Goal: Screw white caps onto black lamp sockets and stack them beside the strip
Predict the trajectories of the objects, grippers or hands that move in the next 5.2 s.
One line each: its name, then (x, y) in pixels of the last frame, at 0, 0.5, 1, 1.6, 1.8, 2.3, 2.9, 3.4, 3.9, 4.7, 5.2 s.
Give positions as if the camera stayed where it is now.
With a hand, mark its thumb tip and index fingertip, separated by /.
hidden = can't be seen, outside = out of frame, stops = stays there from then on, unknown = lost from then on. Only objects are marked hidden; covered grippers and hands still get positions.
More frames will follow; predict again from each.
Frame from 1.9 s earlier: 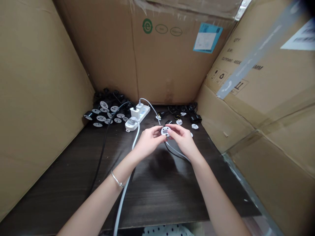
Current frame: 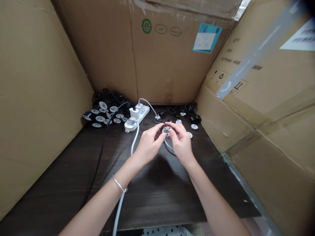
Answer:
left hand: (166, 133)/(167, 125) (163, 129)/(167, 123) (164, 131)/(167, 124) (166, 132)/(167, 122) (165, 129)/(167, 123) (165, 131)/(166, 127) (163, 126)/(166, 128) (163, 127)/(167, 131) (165, 128)/(167, 129) (166, 130)/(163, 131) (166, 130)/(162, 128)

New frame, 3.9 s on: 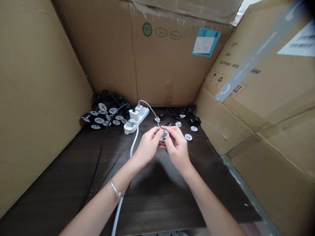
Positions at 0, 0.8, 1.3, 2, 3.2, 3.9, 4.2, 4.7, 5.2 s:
black lamp socket with white cap and cord: (164, 135) (167, 134) (168, 132) (167, 132) (167, 131) (168, 134) (169, 132) (151, 115) (78, 87)
left hand: (166, 130)/(168, 131) (166, 132)/(163, 133) (167, 132)/(163, 130) (166, 130)/(162, 132) (164, 127)/(163, 131) (169, 137)/(166, 132) (171, 139)/(170, 126) (155, 124)/(148, 120) (87, 93)/(78, 91)
right hand: (168, 136)/(161, 127) (174, 130)/(167, 128) (173, 132)/(167, 126) (170, 135)/(168, 126) (170, 133)/(167, 125) (174, 130)/(169, 130) (177, 135)/(172, 125) (166, 141)/(169, 125) (168, 140)/(170, 124)

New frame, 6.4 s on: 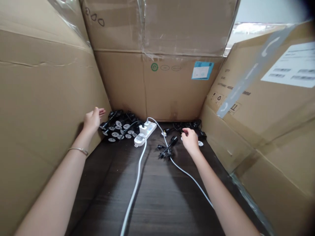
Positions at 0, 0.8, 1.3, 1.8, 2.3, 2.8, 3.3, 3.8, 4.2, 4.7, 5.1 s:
black lamp socket with white cap and cord: hidden (183, 132) (173, 142) (172, 143) (168, 143) stops
right hand: (184, 134)/(182, 130) (186, 127)/(183, 127) (178, 141)/(181, 132) (176, 141)/(180, 133) (171, 143)/(176, 135) stops

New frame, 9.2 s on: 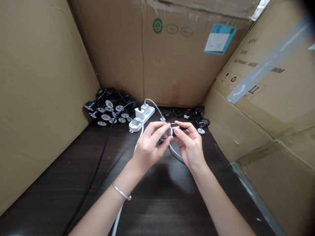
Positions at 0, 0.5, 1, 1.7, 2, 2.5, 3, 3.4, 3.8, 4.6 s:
black lamp socket with white cap and cord: (174, 130) (168, 132) (169, 132) (169, 131) (168, 130) (171, 131) (168, 131) (167, 132) (169, 132) (171, 132)
left hand: (169, 138)/(172, 126) (170, 134)/(169, 127) (169, 135)/(169, 126) (169, 137)/(173, 125) (168, 137)/(172, 124) (170, 137)/(173, 126) (171, 136)/(169, 126) (172, 138)/(168, 128) (171, 138)/(164, 119) (169, 135)/(171, 126)
right hand: (176, 130)/(177, 123) (176, 128)/(173, 126) (175, 126)/(171, 126) (175, 126)/(171, 126) (174, 131)/(171, 124) (174, 130)/(169, 122) (174, 127)/(165, 121) (171, 131)/(164, 122) (170, 130)/(165, 122) (171, 130)/(167, 125)

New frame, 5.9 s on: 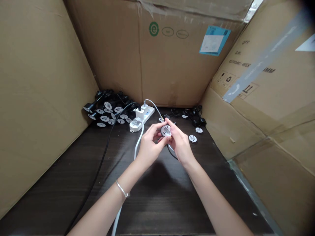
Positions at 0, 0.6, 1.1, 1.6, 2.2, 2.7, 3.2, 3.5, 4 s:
black lamp socket with white cap and cord: (166, 130) (167, 129) (166, 129) (161, 133) (159, 131) (163, 129) stops
left hand: (168, 137)/(168, 124) (169, 137)/(167, 120) (168, 136)/(167, 122) (169, 136)/(166, 125) (167, 133)/(161, 116) (159, 126)/(160, 120) (161, 129)/(162, 120) (158, 127)/(162, 121) (157, 131)/(162, 128)
right hand: (170, 127)/(166, 119) (173, 127)/(166, 119) (172, 126)/(165, 122) (166, 133)/(167, 133) (175, 127)/(173, 128) (164, 136)/(163, 129) (166, 135)/(165, 131) stops

